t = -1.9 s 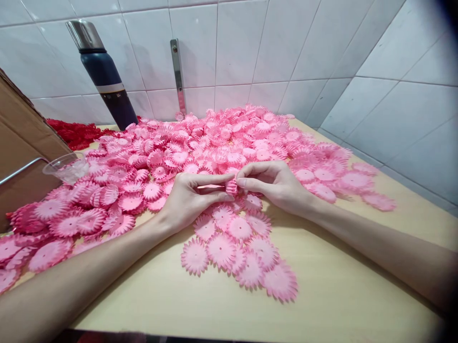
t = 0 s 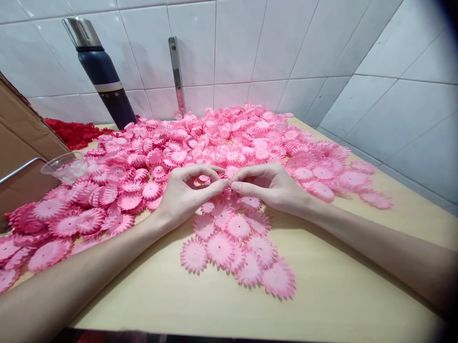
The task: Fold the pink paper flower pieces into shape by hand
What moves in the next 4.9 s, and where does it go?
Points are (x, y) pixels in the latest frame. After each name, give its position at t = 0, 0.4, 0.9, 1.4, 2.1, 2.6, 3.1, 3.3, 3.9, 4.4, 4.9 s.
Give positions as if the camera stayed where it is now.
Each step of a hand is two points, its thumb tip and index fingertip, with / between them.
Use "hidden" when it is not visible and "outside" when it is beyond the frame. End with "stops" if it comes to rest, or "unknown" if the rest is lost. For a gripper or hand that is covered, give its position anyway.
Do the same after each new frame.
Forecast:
left hand: (230, 183)/(222, 187) (226, 188)/(222, 184) (232, 188)/(228, 185) (232, 191)/(229, 187) (224, 185)/(224, 180) (221, 179)/(212, 170) (217, 180)/(213, 171) (224, 186)/(221, 176) (226, 189)/(224, 184) (221, 185)/(234, 180) (229, 182)/(234, 182)
right hand: (232, 189)/(228, 191) (232, 184)/(235, 187) (231, 181)/(230, 187) (230, 183)/(231, 191) (232, 186)/(232, 191) (235, 173)/(236, 178) (236, 172)/(237, 180) (228, 192)/(232, 183) (245, 176)/(245, 181) (245, 178)/(254, 181) (235, 184)/(247, 172)

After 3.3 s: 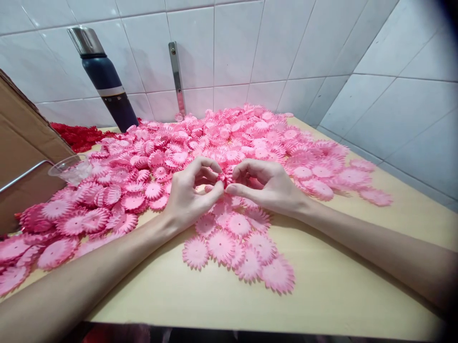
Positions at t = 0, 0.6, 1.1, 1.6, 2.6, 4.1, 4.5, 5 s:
pink paper flower piece: (226, 176) (233, 177) (236, 176) (233, 175) (229, 176) (228, 173) (228, 175) (228, 178)
left hand: (223, 185)/(220, 175) (225, 187)/(223, 183) (221, 184)/(233, 179) (229, 181)/(233, 181) (229, 178)/(229, 180) (229, 182)/(232, 179) (230, 182)/(232, 182) (227, 179)/(230, 185)
right hand: (227, 191)/(231, 182) (244, 176)/(244, 180) (244, 177)/(252, 179) (233, 183)/(245, 171) (232, 183)/(236, 172) (235, 183)/(240, 172) (235, 184)/(243, 173) (233, 185)/(239, 176)

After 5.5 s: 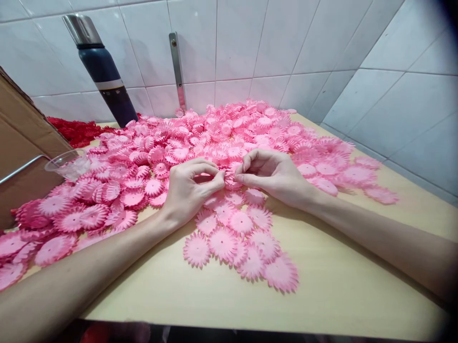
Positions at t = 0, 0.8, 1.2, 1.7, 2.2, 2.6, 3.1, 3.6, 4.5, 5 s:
pink paper flower piece: (230, 174) (228, 173) (228, 171) (228, 172) (228, 172) (227, 172) (228, 172) (229, 173) (224, 164) (226, 170)
left hand: (227, 175)/(227, 180) (229, 178)/(231, 180) (229, 176)/(232, 180) (235, 181)/(231, 180) (231, 176)/(229, 177) (224, 174)/(224, 177) (225, 177)/(217, 182) (219, 174)/(209, 167) (230, 176)/(229, 172) (221, 173)/(224, 170)
right hand: (236, 180)/(245, 173) (232, 182)/(235, 181) (232, 182)/(234, 176) (231, 186)/(227, 180) (233, 185)/(232, 182) (234, 181)/(237, 183) (235, 181)/(238, 181) (236, 175)/(246, 182) (234, 178)/(234, 180) (236, 175)/(241, 181)

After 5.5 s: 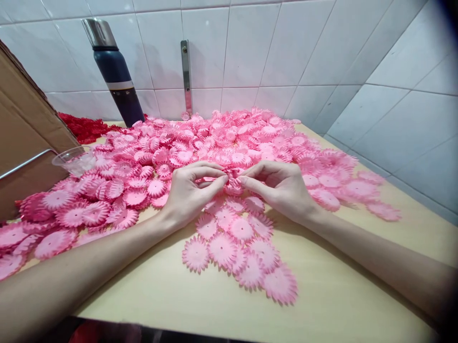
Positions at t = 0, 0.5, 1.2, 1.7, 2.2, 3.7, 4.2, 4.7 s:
left hand: (230, 182)/(231, 179) (234, 187)/(234, 182) (228, 186)/(219, 188) (228, 183)/(224, 174) (230, 187)/(228, 181) (234, 185)/(228, 175) (233, 183)/(225, 177) (221, 178)/(233, 180)
right hand: (239, 181)/(242, 185) (235, 186)/(233, 185) (236, 187)/(243, 194) (236, 186)/(239, 193) (245, 182)/(250, 189) (238, 179)/(240, 184) (244, 167)/(249, 184) (236, 181)/(234, 181)

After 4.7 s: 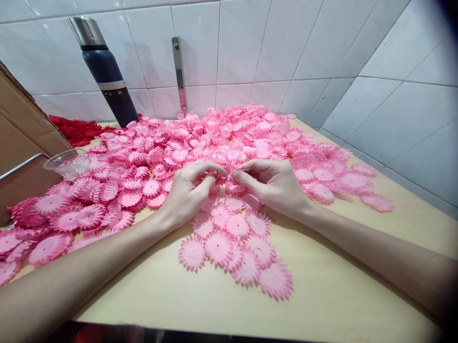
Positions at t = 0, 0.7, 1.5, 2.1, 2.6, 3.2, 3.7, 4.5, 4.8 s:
left hand: (216, 176)/(227, 178) (232, 181)/(228, 180) (226, 177)/(226, 180) (231, 180)/(228, 184) (228, 178)/(227, 185) (228, 179)/(228, 185) (228, 180)/(228, 185) (231, 181)/(230, 187) (229, 183)/(231, 188)
right hand: (230, 178)/(229, 179) (231, 182)/(227, 186) (231, 183)/(222, 181) (231, 181)/(229, 187) (231, 182)/(229, 185) (230, 186)/(225, 185) (231, 186)/(223, 184) (230, 187)/(225, 188) (229, 189)/(225, 191)

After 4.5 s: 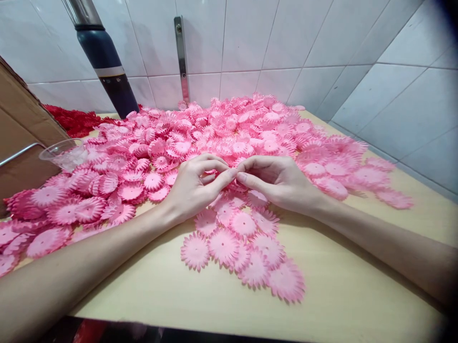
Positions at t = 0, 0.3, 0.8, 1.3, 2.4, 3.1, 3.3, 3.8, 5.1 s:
pink paper flower piece: (235, 173) (234, 175) (233, 175) (234, 173) (234, 172) (232, 164) (236, 172) (233, 178) (201, 153)
left hand: (238, 175)/(237, 181) (235, 177)/(237, 182) (230, 178)/(237, 185) (233, 175)/(233, 183) (227, 176)/(230, 180) (217, 164)/(219, 170) (224, 171)/(225, 173) (224, 173)/(230, 178) (203, 151)/(204, 139)
right hand: (236, 181)/(231, 181) (235, 182)/(231, 185) (237, 181)/(235, 185) (236, 182)/(236, 184) (238, 177)/(239, 181) (250, 162)/(251, 169) (247, 168)/(247, 172) (236, 180)/(239, 186) (253, 164)/(272, 179)

